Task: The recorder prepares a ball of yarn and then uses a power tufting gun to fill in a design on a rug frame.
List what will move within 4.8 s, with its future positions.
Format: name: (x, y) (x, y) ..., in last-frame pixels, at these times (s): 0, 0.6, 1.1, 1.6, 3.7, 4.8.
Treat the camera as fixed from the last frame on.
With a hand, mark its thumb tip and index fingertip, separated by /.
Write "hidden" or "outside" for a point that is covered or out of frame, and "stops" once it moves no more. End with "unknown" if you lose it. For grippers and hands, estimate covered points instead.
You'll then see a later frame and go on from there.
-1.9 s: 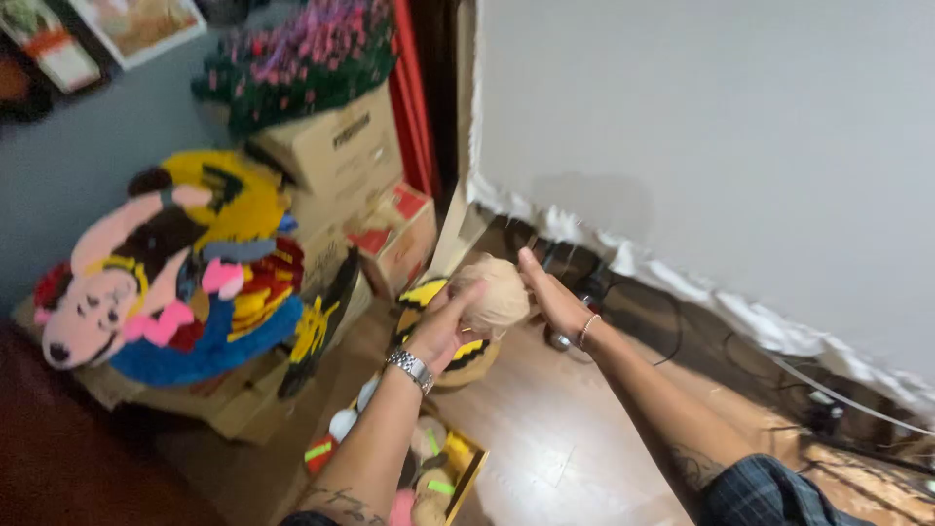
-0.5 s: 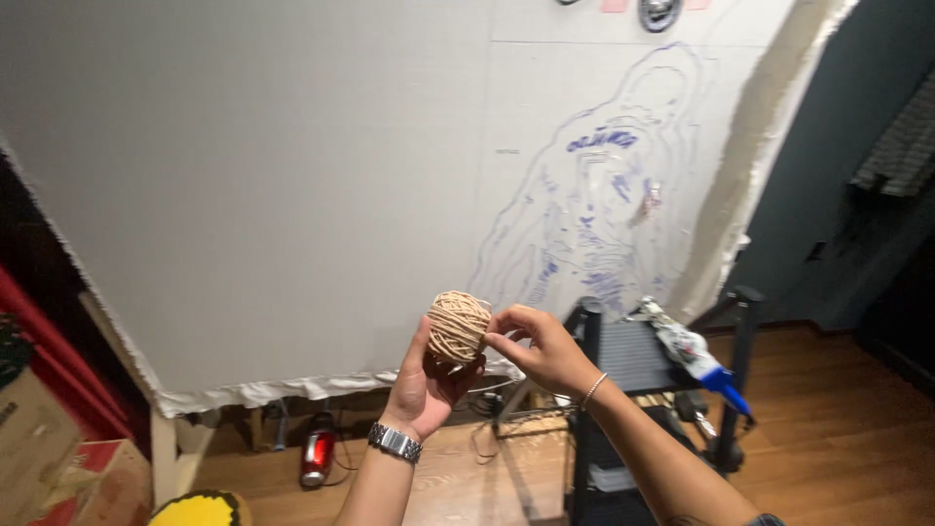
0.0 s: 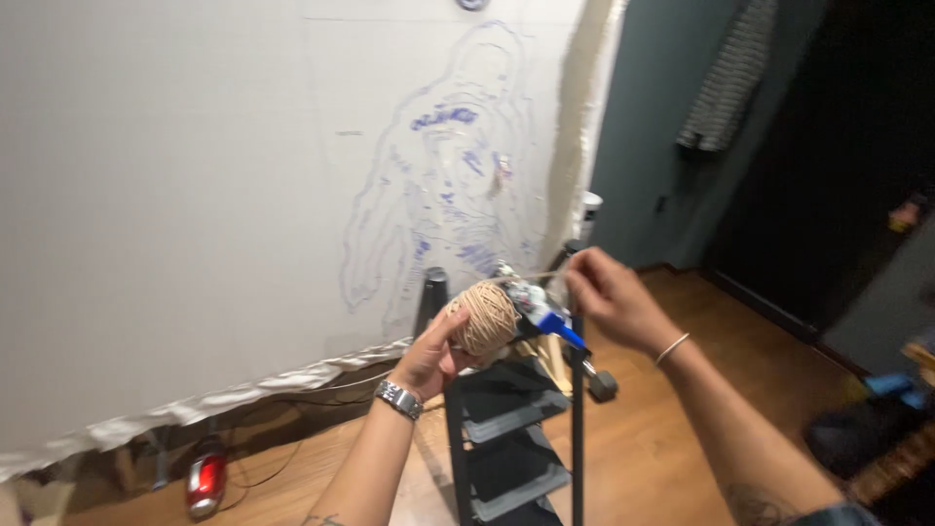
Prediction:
beige yarn ball: (481, 317) (510, 258) (682, 247) (672, 301) hidden hidden
left hand: (464, 309)/(479, 293) (495, 256)/(499, 250) (677, 263)/(670, 244) (611, 179)/(615, 194) (513, 142)/(514, 151) (597, 186)/(593, 195)
right hand: (564, 278)/(567, 283) outside/(934, 323) (681, 249)/(678, 232) (674, 319)/(663, 282) (814, 271)/(820, 280) (610, 218)/(598, 204)

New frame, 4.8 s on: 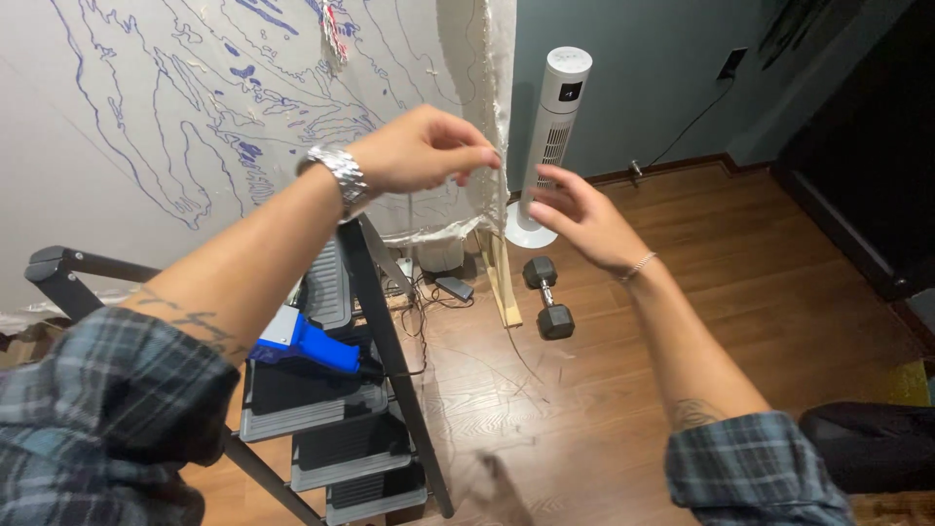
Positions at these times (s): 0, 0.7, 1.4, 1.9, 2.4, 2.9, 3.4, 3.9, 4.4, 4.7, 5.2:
left hand: (491, 160)/(495, 171) (334, 196)/(341, 194) (382, 208)/(381, 207) (345, 254)/(347, 252) (362, 261)/(366, 257) (368, 269)/(375, 258) (368, 268)/(373, 263) (343, 238)/(341, 224) (361, 231)/(373, 232) (347, 185)/(364, 191) (327, 113)/(342, 111)
right hand: (537, 208)/(535, 171) (598, 215)/(594, 229) (409, 213)/(408, 213) (338, 257)/(350, 250) (366, 260)/(375, 257) (375, 258)/(384, 256) (368, 265)/(375, 259) (352, 236)/(358, 241) (357, 230)/(356, 226) (360, 201)/(363, 199) (384, 85)/(392, 91)

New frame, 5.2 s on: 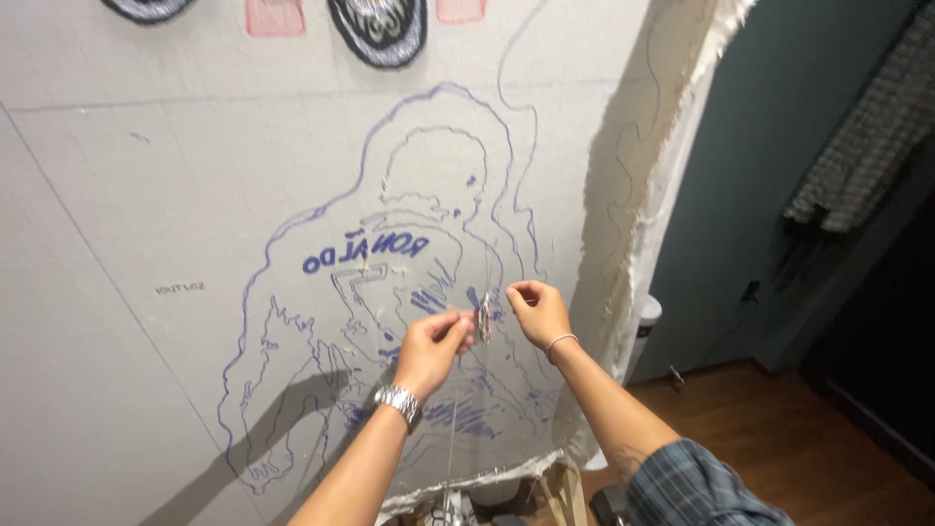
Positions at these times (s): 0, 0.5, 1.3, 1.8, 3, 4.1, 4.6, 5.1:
wire yarn threader with tassel: (485, 317) (488, 291) (432, 425) (430, 433) hidden hidden hidden hidden
left hand: (467, 320)/(474, 316) (449, 336)/(457, 338) (449, 383)/(453, 376) (438, 383)/(442, 376) (460, 387)/(463, 386) (449, 393)/(460, 381) (438, 380)/(448, 362) (445, 375)/(457, 370)
right hand: (508, 289)/(508, 291) (503, 242)/(507, 243) (451, 349)/(448, 350) outside (470, 409)/(466, 406) (489, 375)/(485, 378) (496, 357)/(490, 362) (489, 361)/(479, 359)

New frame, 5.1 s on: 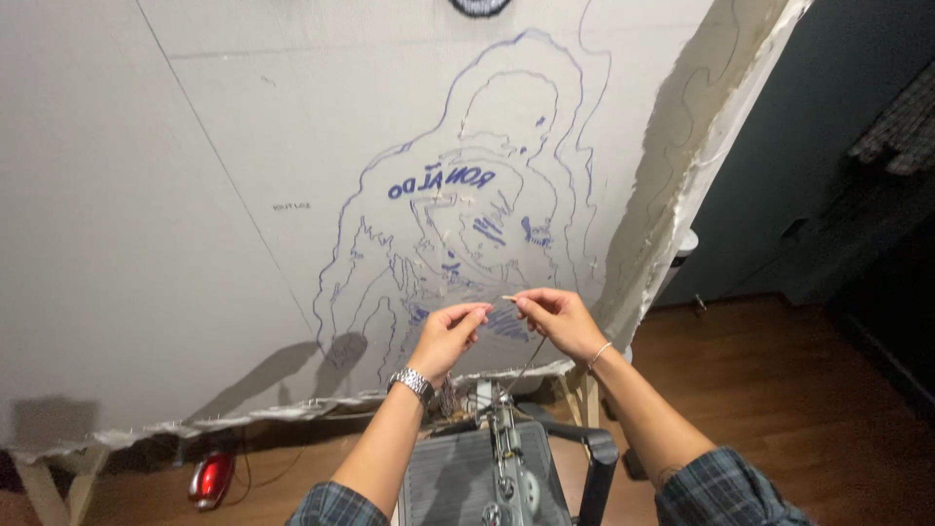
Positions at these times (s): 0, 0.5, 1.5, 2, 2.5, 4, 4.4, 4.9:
wire yarn threader with tassel: hidden hidden (493, 416) (531, 384) (524, 389) hidden hidden hidden
left hand: (480, 314)/(491, 310) (488, 360)/(493, 356) (470, 360)/(488, 355) (485, 366)/(489, 371) (491, 375)/(492, 380) (489, 377)/(486, 381) (487, 362)/(490, 365) (490, 356)/(491, 361)
right hand: (522, 305)/(512, 302) (553, 326)/(547, 326) (501, 334)/(489, 336) (535, 315)/(525, 318) (530, 378)/(525, 377) (503, 384)/(496, 382) (506, 371)/(503, 371) (506, 373)/(504, 371)

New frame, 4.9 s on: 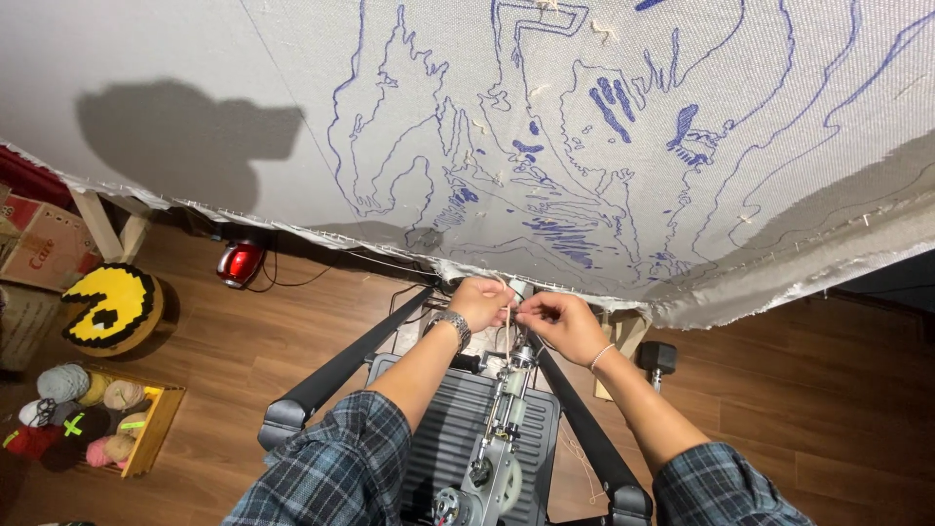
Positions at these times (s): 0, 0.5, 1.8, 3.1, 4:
left hand: (515, 290)/(514, 296) (519, 292)/(520, 297) (516, 299)/(518, 305) (519, 315)/(520, 312) (588, 329)/(582, 308)
right hand: (520, 321)/(520, 317) (519, 319)/(517, 312) (516, 329)/(514, 322) (549, 337)/(543, 340) (618, 340)/(603, 340)

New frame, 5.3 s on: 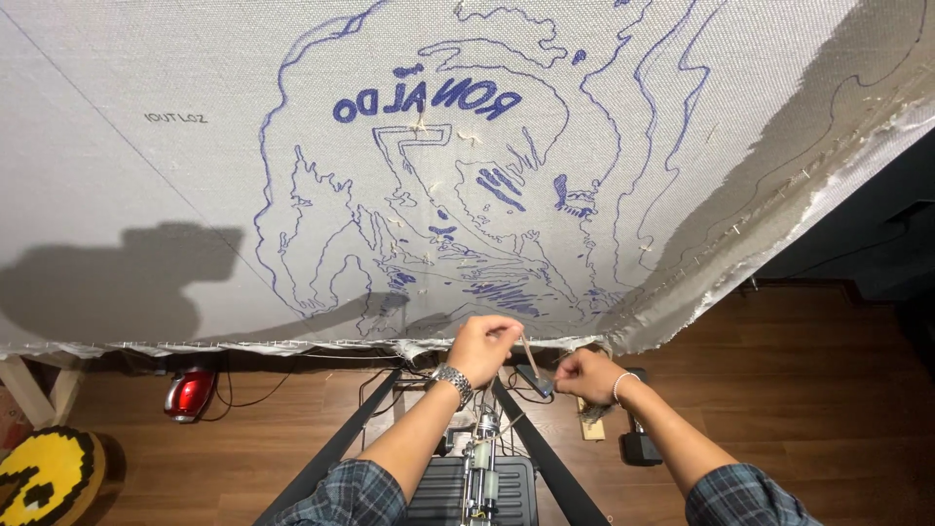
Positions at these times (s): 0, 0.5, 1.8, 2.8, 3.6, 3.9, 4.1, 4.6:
blue and silver tufting gun: (481, 475) (481, 475) (481, 475) (481, 475) (481, 475) outside (465, 520) (500, 467)
wire yarn threader with tassel: (542, 386) (592, 341) (597, 221) (614, 201) stops
left hand: (520, 333)/(523, 332) (516, 359)/(508, 338) (489, 316)/(486, 316) (489, 355)/(494, 338) (444, 438)/(437, 405) (438, 438)/(429, 410) (436, 434)/(423, 409) (465, 387)/(451, 368)
right hand: (556, 386)/(559, 387) (599, 289)/(594, 291) (678, 134)/(678, 135) (523, 310)/(530, 293) outside/(496, 504) outside outside outside

